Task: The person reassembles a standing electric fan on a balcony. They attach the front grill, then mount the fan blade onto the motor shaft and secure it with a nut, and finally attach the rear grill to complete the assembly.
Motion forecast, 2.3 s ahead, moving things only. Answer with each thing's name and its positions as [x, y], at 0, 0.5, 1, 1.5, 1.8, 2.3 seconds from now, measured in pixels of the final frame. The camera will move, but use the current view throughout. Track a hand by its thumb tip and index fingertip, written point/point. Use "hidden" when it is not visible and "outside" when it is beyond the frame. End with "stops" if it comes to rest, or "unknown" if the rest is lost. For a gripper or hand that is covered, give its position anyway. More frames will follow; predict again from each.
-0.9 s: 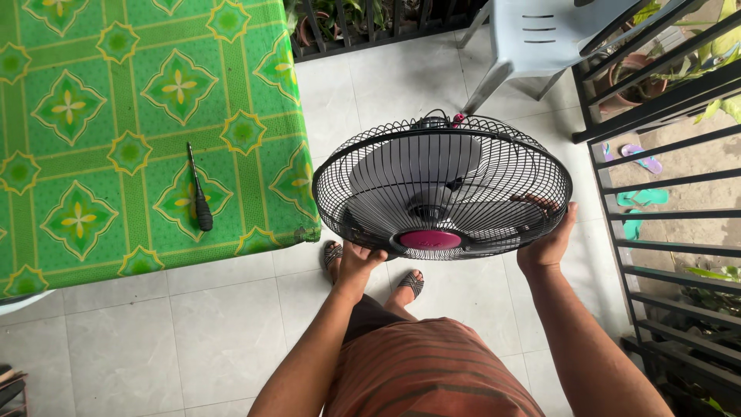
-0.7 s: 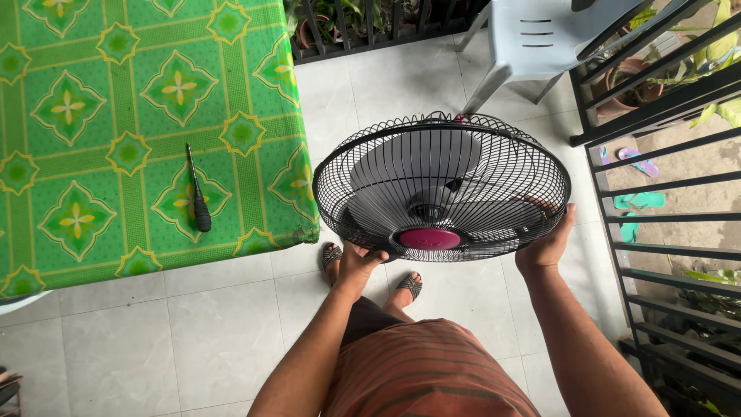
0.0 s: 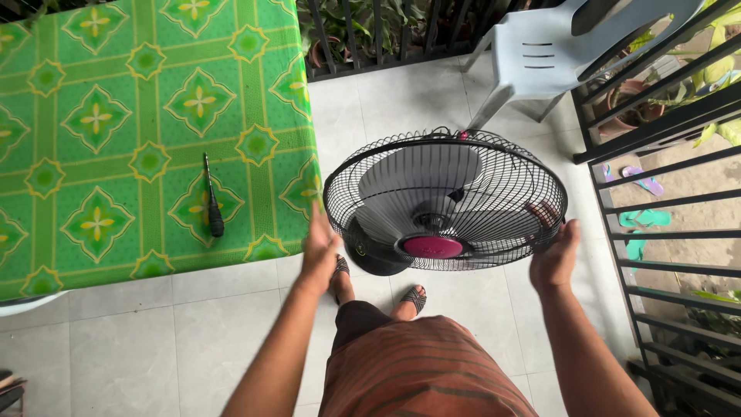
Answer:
black standing electric fan: [440, 206] [440, 209] [429, 221] [419, 229] stops
left hand: [343, 237]/[319, 198] [352, 171]/[349, 155] [327, 202]/[329, 180] [317, 213]/[317, 189] [308, 222]/[303, 195] [311, 285]/[314, 256]
right hand: [580, 220]/[546, 204] [544, 210]/[552, 178] [511, 249]/[534, 208] [513, 256]/[536, 214] [520, 270]/[540, 248] [437, 337]/[458, 320]

